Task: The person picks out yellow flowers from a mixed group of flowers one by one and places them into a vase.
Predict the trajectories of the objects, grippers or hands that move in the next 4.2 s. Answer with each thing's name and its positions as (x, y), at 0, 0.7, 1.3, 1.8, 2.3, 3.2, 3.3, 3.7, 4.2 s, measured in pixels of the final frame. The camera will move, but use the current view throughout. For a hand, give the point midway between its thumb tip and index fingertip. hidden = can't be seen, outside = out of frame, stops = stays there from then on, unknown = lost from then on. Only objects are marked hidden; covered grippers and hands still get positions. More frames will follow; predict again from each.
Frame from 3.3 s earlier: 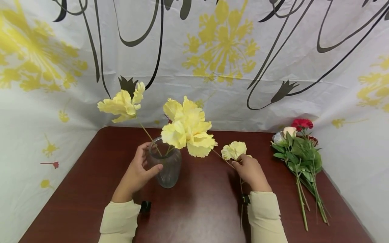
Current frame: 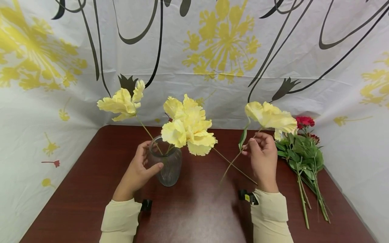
yellow flower with green leaf: (267, 122) (276, 122) (284, 120) (291, 118) (282, 112) (241, 109) (234, 109) (212, 112) (192, 118)
right hand: (256, 136) (260, 135) (262, 133) (261, 129) (247, 119) (213, 122) (208, 123) (195, 129) (184, 136)

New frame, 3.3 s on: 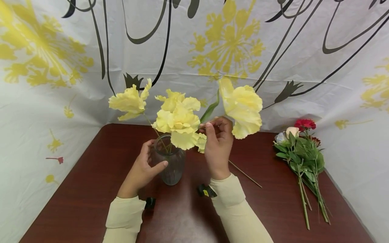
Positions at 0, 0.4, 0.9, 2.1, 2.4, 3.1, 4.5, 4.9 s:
yellow flower with green leaf: (239, 110) (217, 112) (197, 118) (194, 116) stops
yellow flower with bare stem: (202, 143) (202, 143) (202, 143) (202, 143) (214, 143) (216, 126) (295, 101) (242, 107)
right hand: (214, 123) (200, 128) (189, 135) (226, 151) (224, 156) (228, 143) (247, 114) (213, 126)

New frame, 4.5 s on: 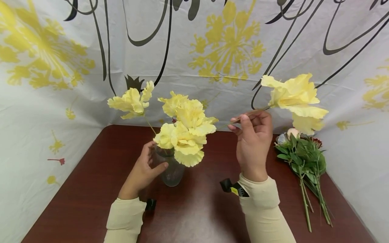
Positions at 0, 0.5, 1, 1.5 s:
yellow flower with bare stem: (292, 103) (241, 109) (211, 120) hidden
right hand: (247, 115) (213, 127) (191, 140) unknown

